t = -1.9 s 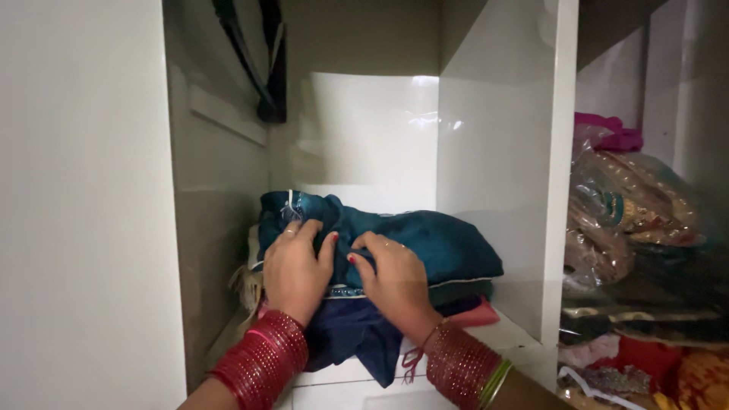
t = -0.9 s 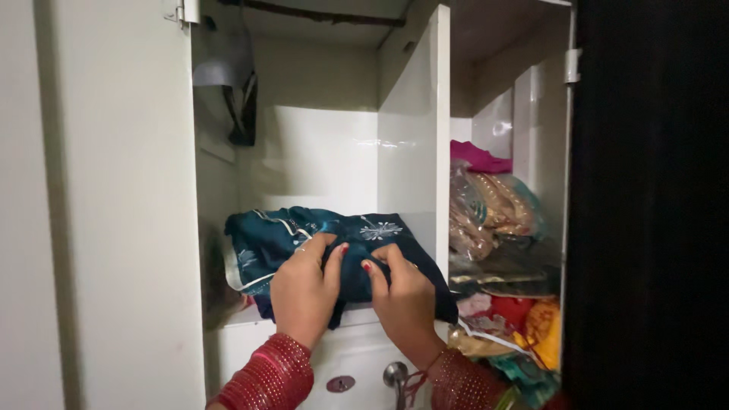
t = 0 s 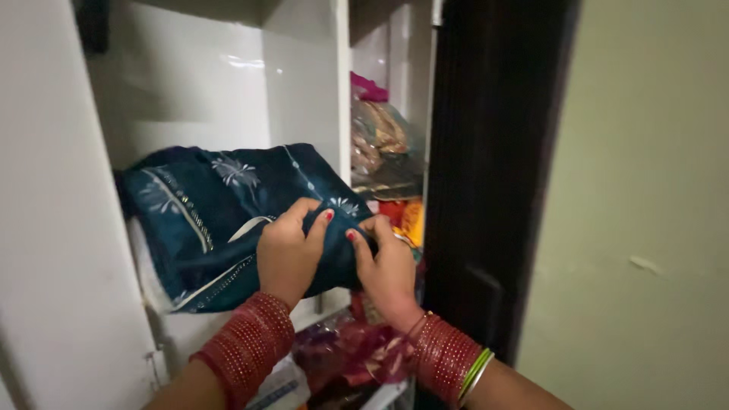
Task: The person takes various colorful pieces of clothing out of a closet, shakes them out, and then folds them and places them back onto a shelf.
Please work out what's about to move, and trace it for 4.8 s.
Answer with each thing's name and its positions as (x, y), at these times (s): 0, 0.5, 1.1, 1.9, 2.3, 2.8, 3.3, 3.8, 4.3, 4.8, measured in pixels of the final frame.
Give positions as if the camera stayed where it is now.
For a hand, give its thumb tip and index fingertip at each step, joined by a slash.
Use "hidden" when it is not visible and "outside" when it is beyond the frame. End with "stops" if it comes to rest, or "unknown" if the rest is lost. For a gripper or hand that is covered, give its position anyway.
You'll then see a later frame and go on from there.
dark teal embroidered garment: (245, 222) outside outside hidden hidden hidden hidden hidden hidden hidden
left hand: (328, 213)/(320, 211) (452, 270)/(441, 263) outside outside unknown
right hand: (352, 230)/(363, 230) (480, 294)/(493, 293) outside unknown

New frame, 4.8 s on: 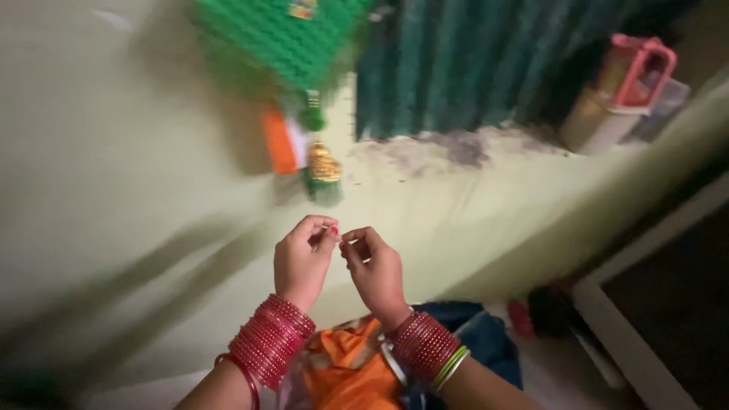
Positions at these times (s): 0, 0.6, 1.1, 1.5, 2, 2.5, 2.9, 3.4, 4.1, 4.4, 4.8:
left hand: (334, 228)/(333, 225) outside unknown
right hand: (346, 245)/(347, 240) outside unknown

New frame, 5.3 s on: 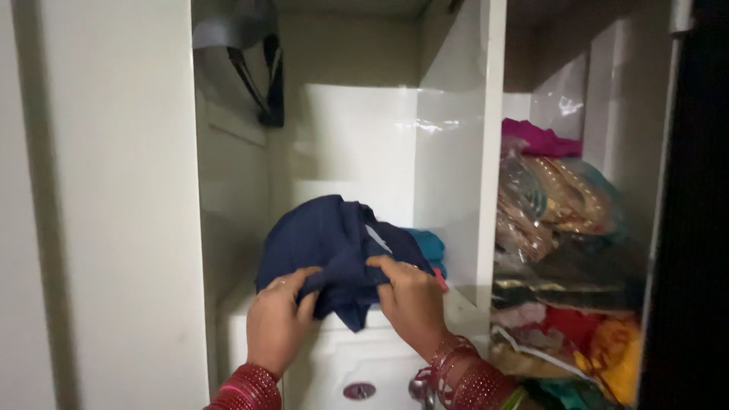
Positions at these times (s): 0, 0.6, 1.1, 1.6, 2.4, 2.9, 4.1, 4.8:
navy blue garment: (339, 253) (335, 271) (319, 331) outside hidden hidden hidden hidden
left hand: (313, 292)/(316, 270) (321, 323)/(323, 295) (327, 319)/(324, 295) (354, 361)/(351, 332) unknown
right hand: (388, 284)/(371, 262) (406, 316)/(400, 288) (410, 336)/(418, 300) (453, 400)/(460, 374) unknown

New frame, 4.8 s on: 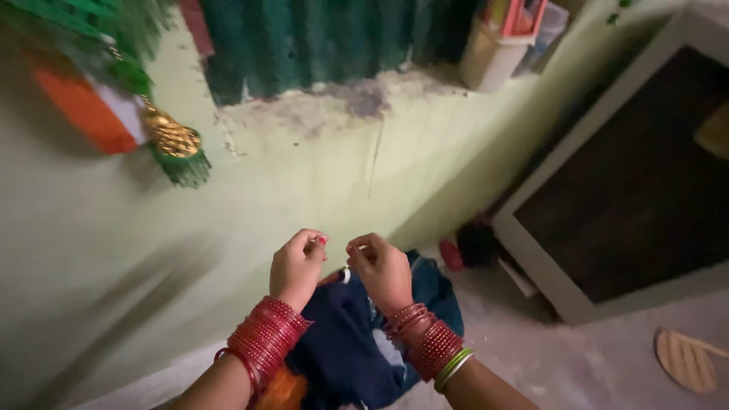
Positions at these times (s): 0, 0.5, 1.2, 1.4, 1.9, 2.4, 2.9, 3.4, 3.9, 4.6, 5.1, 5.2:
left hand: (321, 239)/(324, 240) (180, 203)/(189, 199) unknown
right hand: (351, 249)/(354, 247) (241, 209)/(243, 208) unknown

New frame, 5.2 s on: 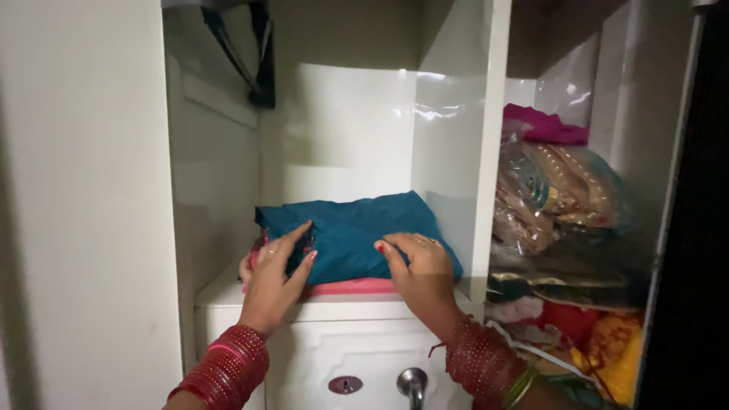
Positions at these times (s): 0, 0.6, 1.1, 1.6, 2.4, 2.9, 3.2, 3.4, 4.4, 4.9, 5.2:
teal blue garment with pink trim: (353, 237) (368, 271) (304, 317) hidden hidden hidden hidden hidden hidden hidden hidden
left hand: (314, 257)/(308, 225) (310, 282)/(328, 266) (336, 258)/(339, 244) (427, 337)/(429, 317) unknown
right hand: (381, 245)/(386, 243) (427, 288)/(432, 281) (482, 302)/(481, 298) outside unknown

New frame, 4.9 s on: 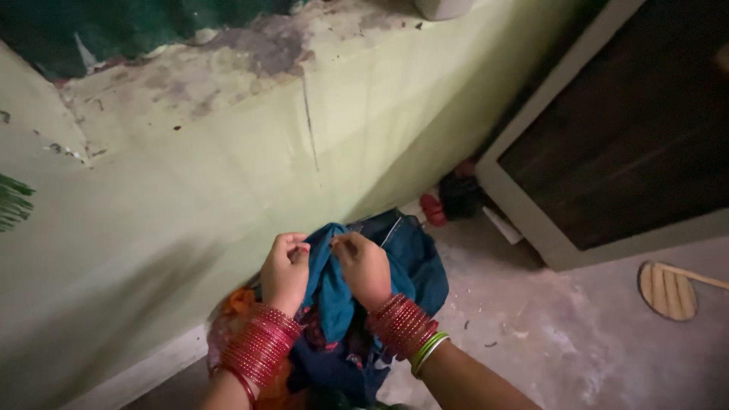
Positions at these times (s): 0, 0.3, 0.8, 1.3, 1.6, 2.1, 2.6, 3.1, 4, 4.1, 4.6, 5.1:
left hand: (304, 248)/(301, 240) (297, 238)/(296, 228) (198, 236)/(202, 223) outside unknown
right hand: (338, 242)/(338, 241) (328, 232)/(327, 230) (236, 231)/(233, 229) outside unknown

